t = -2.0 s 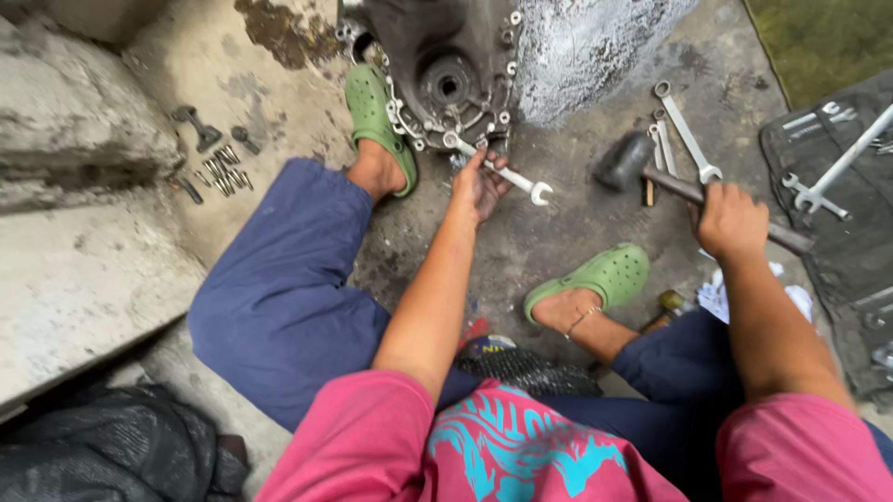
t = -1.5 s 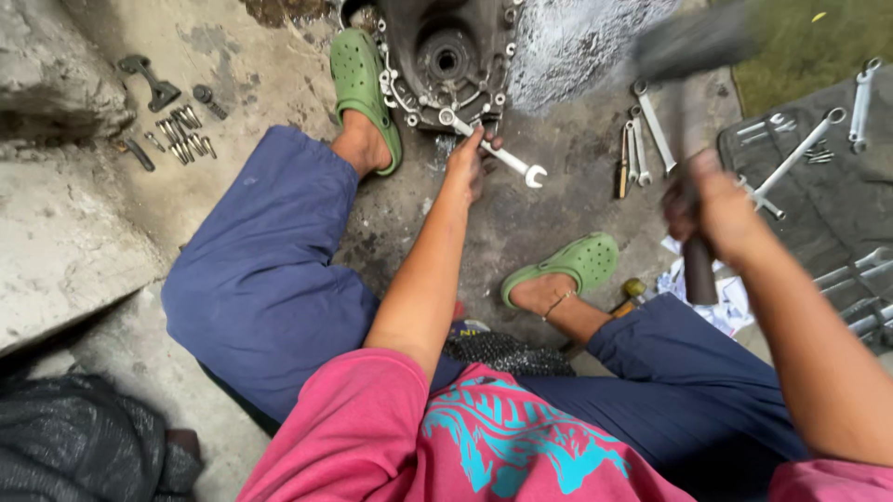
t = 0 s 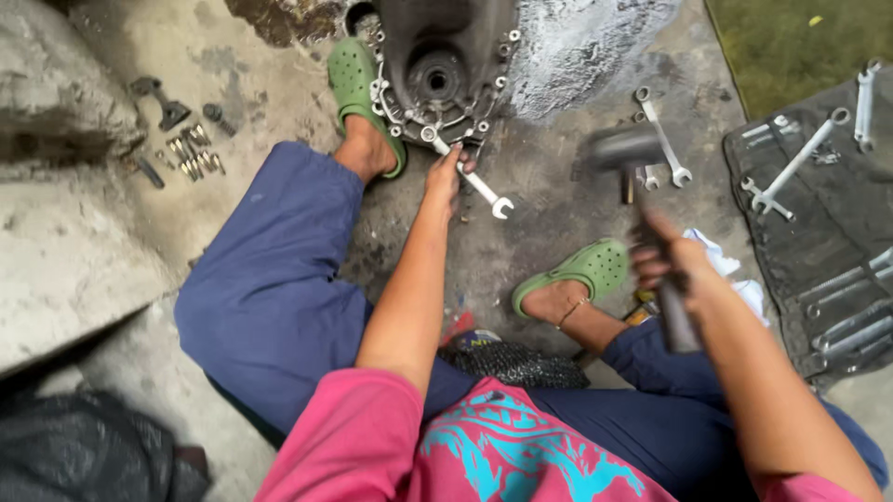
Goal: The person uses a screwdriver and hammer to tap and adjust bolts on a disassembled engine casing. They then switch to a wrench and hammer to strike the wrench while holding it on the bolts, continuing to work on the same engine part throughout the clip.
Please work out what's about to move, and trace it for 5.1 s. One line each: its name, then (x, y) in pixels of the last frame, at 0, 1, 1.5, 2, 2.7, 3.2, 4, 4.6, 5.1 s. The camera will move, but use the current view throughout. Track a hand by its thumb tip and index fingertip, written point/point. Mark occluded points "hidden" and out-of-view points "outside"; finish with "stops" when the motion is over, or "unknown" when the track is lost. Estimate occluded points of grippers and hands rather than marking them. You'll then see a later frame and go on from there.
silver combination wrench: (467, 173) (449, 182) (443, 184) (437, 187) (427, 186) (421, 188) (418, 185) (421, 184) (431, 185)
black rubber mallet: (646, 216) (653, 245) (693, 196) (739, 227) (501, 291) (670, 237) (489, 285) (514, 290) (529, 94)
left hand: (464, 134)/(473, 149) (446, 137)/(457, 155) (444, 138)/(451, 158) (438, 140)/(444, 159) (434, 141)/(441, 159) (408, 146)/(424, 177) (427, 160)/(436, 173) (418, 151)/(435, 160) (441, 182)/(455, 199)
right hand: (661, 217)/(655, 244) (654, 244)/(649, 273) (687, 216)/(662, 241) (706, 230)/(686, 257) (557, 288)/(555, 303) (664, 252)/(642, 266) (520, 281)/(511, 295) (514, 276)/(507, 295) (492, 182)/(509, 170)

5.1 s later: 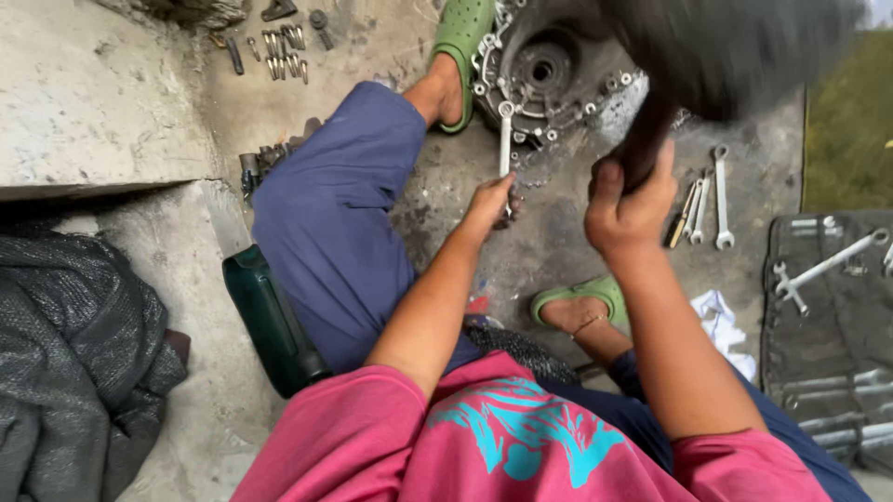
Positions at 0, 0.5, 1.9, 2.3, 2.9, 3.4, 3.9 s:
black rubber mallet: (663, 105) (705, 39) (573, 239) (520, 273) (562, 274) (564, 250) (613, 231)
left hand: (515, 165)/(521, 186) (518, 164)/(521, 189) (508, 151)/(516, 179) (483, 110)/(469, 131) (487, 124)/(488, 150) (472, 123)/(478, 146) (470, 100)/(466, 104)
right hand: (591, 175)/(609, 170) (618, 121)/(626, 121) (570, 237)/(554, 259) (542, 261)/(535, 285) (554, 259)/(543, 277) (571, 256)/(555, 278) (616, 217)/(600, 236)

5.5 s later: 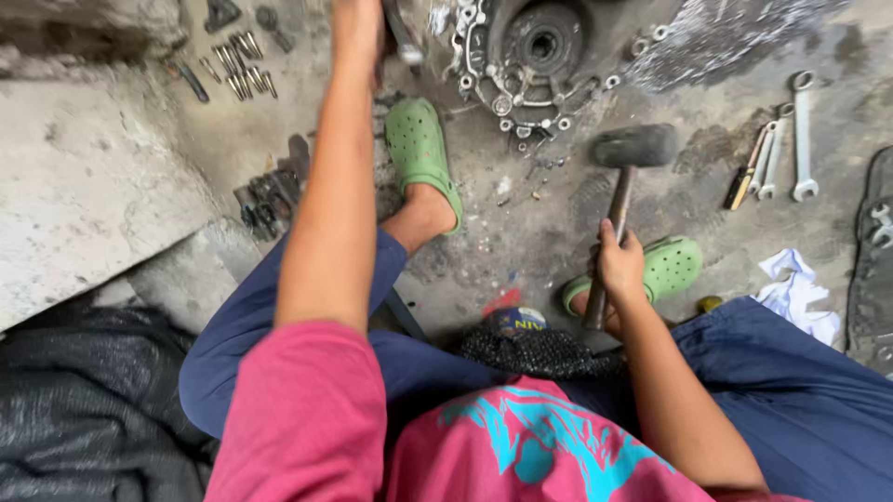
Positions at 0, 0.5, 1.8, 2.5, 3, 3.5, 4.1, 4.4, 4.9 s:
silver combination wrench: hidden (545, 183) (491, 161) (496, 155) (498, 156) (501, 155) (507, 151) (516, 141) (524, 140)
black rubber mallet: (619, 206) (630, 208) (630, 208) (630, 208) (630, 208) (630, 208) (621, 204) (630, 201) (598, 141)
left hand: outside (561, 191)/(550, 179) (492, 114)/(489, 123) (500, 108)/(496, 131) (504, 95)/(490, 111) (509, 103)/(498, 122) (511, 146)/(524, 172) (521, 136)/(537, 160) (525, 136)/(542, 165)
right hand: (604, 216)/(601, 233) (524, 205)/(547, 176) (506, 163)/(496, 204) (511, 151)/(495, 189) (499, 160)/(495, 194) (506, 150)/(495, 193) (584, 213)/(631, 208) (599, 216)/(598, 218) (596, 179)/(611, 168)

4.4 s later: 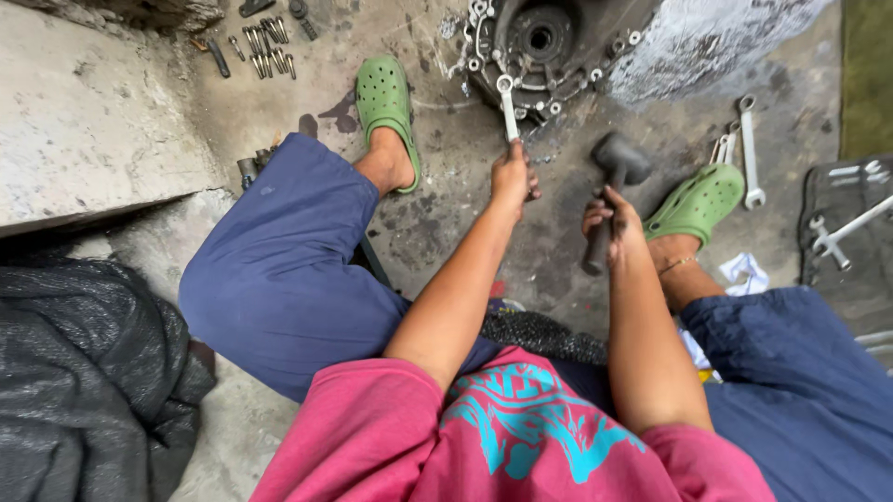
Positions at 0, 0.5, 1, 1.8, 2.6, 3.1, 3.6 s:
black rubber mallet: (611, 192) (589, 119) (570, 106) (551, 92) (557, 105) (549, 109) (659, 189)
right hand: (584, 209)/(581, 213) (585, 159)/(598, 151) (569, 126)/(587, 115) (556, 146)/(573, 135) (563, 123)/(581, 121) (558, 145)/(575, 139) (648, 193)/(658, 210)

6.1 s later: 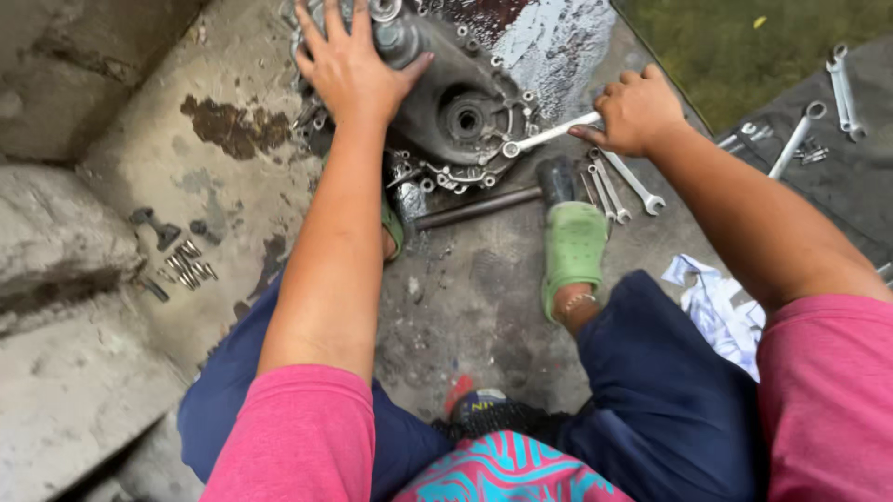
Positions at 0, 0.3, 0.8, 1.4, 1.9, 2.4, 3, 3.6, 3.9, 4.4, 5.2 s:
silver combination wrench: (569, 128) (559, 149) (519, 214) (509, 207) (519, 212) (520, 207) (528, 209) (529, 219) (522, 221) (522, 226) (514, 236)
black rubber mallet: (509, 201) (509, 201) (509, 201) (509, 201) (526, 202) (592, 246) (687, 165) (708, 164) (651, 203) (707, 158) (778, 204)
gray metal engine casing: (433, 84) (428, 101) (421, 131) (413, 167) stops
right hand: (567, 140)/(603, 108) (551, 161)/(588, 139) (537, 237)/(556, 229) (538, 214)/(545, 210) (500, 204)/(509, 201) (583, 254)/(604, 208) (711, 186)/(713, 146) (736, 201)/(743, 171) (691, 236)/(684, 199) (704, 198)/(721, 177) (714, 222)/(736, 205)

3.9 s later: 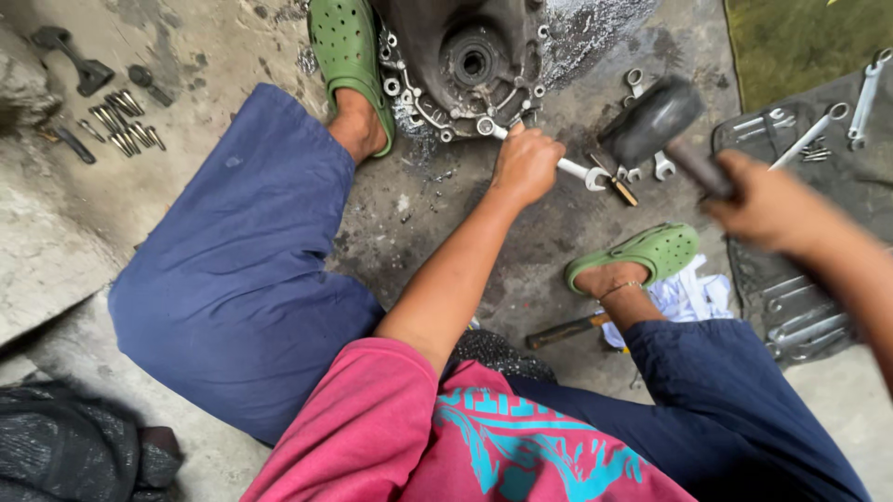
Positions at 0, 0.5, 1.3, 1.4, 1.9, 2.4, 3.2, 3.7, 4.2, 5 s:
silver combination wrench: (541, 153) (539, 158) (528, 168) (526, 168) (514, 174) (502, 180) (494, 177) (497, 175) (496, 169) (513, 164)
black rubber mallet: (700, 167) (771, 133) (808, 197) (782, 175) (659, 237) (668, 234) (809, 226) (595, 294) (583, 233) (633, 132)
left hand: (553, 157)/(555, 163) (548, 164)/(551, 169) (538, 173)/(539, 178) (536, 174)/(537, 179) (523, 181)/(524, 184) (513, 185)/(514, 190) (499, 196)/(500, 191) (496, 169)/(505, 159) (490, 193)/(473, 168) (531, 158)/(539, 167)
right hand: (712, 209)/(719, 170) (736, 174)/(758, 156) (728, 199)/(751, 187) (722, 209)/(750, 185) (704, 237)/(701, 188) (654, 263)/(663, 250) (730, 219)/(737, 224) (575, 291)/(585, 296) (575, 231)/(591, 218) (615, 165)/(651, 151)

